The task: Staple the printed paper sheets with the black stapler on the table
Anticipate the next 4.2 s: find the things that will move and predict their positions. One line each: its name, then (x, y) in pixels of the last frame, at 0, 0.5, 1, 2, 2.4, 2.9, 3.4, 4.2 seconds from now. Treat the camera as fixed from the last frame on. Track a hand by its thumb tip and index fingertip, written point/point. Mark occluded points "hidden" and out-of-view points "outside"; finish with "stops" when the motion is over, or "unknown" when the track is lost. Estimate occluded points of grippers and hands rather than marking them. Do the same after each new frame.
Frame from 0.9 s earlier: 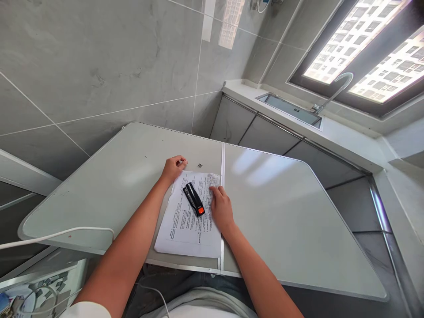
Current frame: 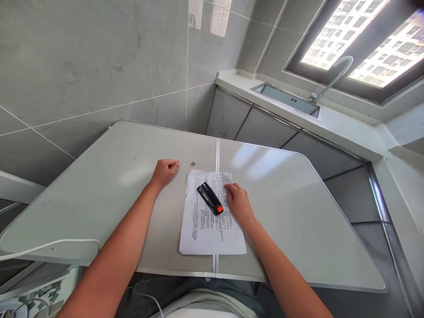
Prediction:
black stapler with orange button: (210, 199) (210, 199) (215, 181) (216, 182) (217, 182) (210, 184) (216, 184) (217, 183)
left hand: (179, 162)/(172, 172) (200, 176)/(191, 182) (201, 173)/(191, 178) (207, 190)/(200, 183) (204, 182)/(203, 172) (193, 165)/(202, 166) (188, 163)/(188, 159) (218, 194)/(217, 186)
right hand: (230, 189)/(222, 187) (228, 191)/(227, 187) (222, 187)/(219, 180) (233, 177)/(231, 185) (223, 186)/(221, 180) (221, 193)/(212, 192) (219, 189)/(220, 182) (219, 197)/(208, 193)

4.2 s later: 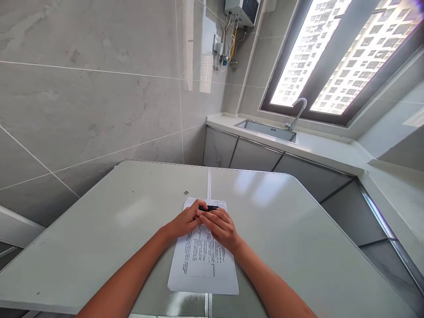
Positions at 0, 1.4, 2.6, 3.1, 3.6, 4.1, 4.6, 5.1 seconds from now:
black stapler with orange button: (208, 209) (208, 213) (221, 205) (213, 218) (236, 199) (241, 228) stops
left hand: (206, 220)/(206, 212) (189, 194)/(188, 190) (196, 209)/(201, 208) (203, 220)/(204, 213) (212, 231)/(213, 209) (209, 225)/(208, 204) (209, 227)/(213, 211) (209, 226)/(213, 212)
right hand: (209, 223)/(197, 220) (210, 217)/(208, 207) (220, 208)/(220, 201) (213, 222)/(211, 214) (236, 201)/(237, 195) (242, 234)/(236, 225) (240, 236)/(232, 228) (241, 236)/(231, 227)

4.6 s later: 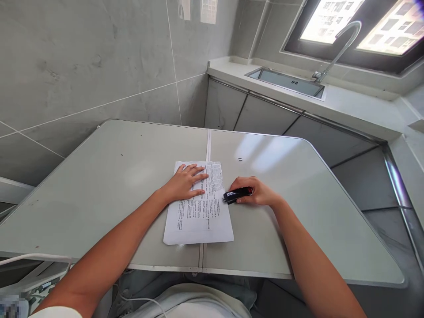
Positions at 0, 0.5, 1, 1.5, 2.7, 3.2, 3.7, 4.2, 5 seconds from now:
black stapler with orange button: (237, 194) (238, 195) (238, 195) (236, 194) (225, 191) (225, 192) (220, 189) (239, 188) (240, 187)
left hand: (205, 192)/(210, 177) (204, 191)/(210, 177) (204, 191)/(209, 177) (204, 192)/(209, 179) (205, 209)/(220, 204) (205, 209)/(220, 204) (204, 209)/(217, 204) (202, 196)/(211, 196) (203, 191)/(214, 188)
right hand: (237, 202)/(230, 194) (238, 202)/(229, 193) (238, 202)/(229, 193) (235, 200)/(226, 191) (225, 195)/(213, 185) (225, 195)/(212, 186) (227, 195)/(213, 191) (237, 190)/(227, 181) (241, 188)/(231, 180)

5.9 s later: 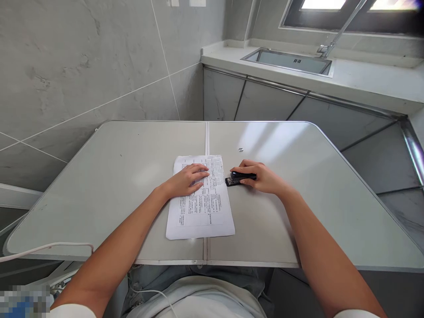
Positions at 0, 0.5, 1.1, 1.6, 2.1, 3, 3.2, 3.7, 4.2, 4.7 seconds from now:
black stapler with orange button: (240, 178) (241, 178) (241, 179) (241, 178) (230, 166) (161, 191) stops
printed paper sheets: (199, 198) (199, 198) (199, 198) (199, 198) (199, 199) (241, 206) (242, 206) (225, 206) (205, 204) (192, 204)
left hand: (202, 184)/(212, 177) (202, 184)/(210, 176) (202, 184)/(211, 176) (204, 187)/(213, 184) (198, 172)/(203, 170) (180, 156)/(184, 157) (175, 153)/(178, 154) (172, 153)/(173, 152) (171, 153)/(172, 152) (148, 147)/(150, 145)
right hand: (242, 179)/(231, 173) (242, 180)/(231, 173) (242, 180)/(231, 173) (245, 183)/(237, 175) (231, 172)/(235, 171) (258, 185)/(255, 187) (245, 166)/(244, 163) (213, 165)/(214, 151) (191, 164)/(190, 153) (172, 156)/(171, 147)

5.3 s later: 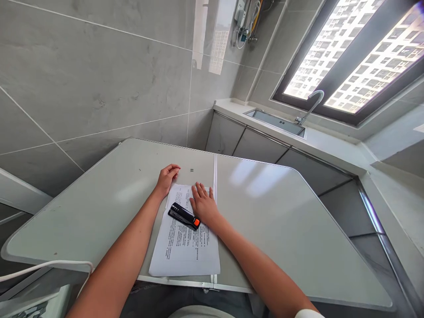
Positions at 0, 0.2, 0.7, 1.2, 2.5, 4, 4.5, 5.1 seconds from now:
black stapler with orange button: (184, 216) (184, 216) (184, 216) (184, 216) (184, 216) (224, 192) (223, 192) (219, 192)
printed paper sheets: (185, 232) (179, 225) (177, 222) (178, 220) (219, 216) (214, 223) stops
left hand: (180, 170)/(180, 169) (173, 168)/(174, 167) (182, 183)/(181, 183) (183, 179)/(182, 179) (194, 188)/(200, 190) (202, 199)/(203, 190) (204, 198)/(201, 193) (204, 198)/(200, 194)
right hand: (191, 199)/(192, 187) (184, 193)/(185, 183) (200, 188)/(202, 184) (202, 198)/(203, 183) (232, 197)/(228, 198) (221, 196)/(219, 190) (234, 187)/(228, 195) (217, 197)/(218, 188)

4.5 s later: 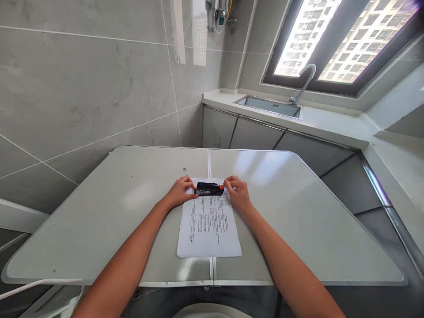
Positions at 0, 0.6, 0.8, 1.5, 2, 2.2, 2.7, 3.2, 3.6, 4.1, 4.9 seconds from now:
left hand: (199, 196)/(195, 192) (199, 196)/(195, 192) (199, 199)/(196, 189) (189, 178)/(194, 178) (187, 175)/(185, 175) (185, 172)/(183, 171) (204, 194)/(204, 192) (204, 191)/(204, 189) (182, 178)/(184, 181) (189, 181)/(189, 174) (184, 177)/(188, 177)
right hand: (226, 180)/(222, 189) (211, 193)/(211, 184) (213, 193)/(211, 187) (213, 193)/(205, 194) (220, 189)/(213, 186) (215, 192)/(216, 187) (209, 197)/(202, 191) (218, 191)/(213, 192) (236, 178)/(237, 179) (234, 179)/(232, 179) (230, 179)/(226, 178)

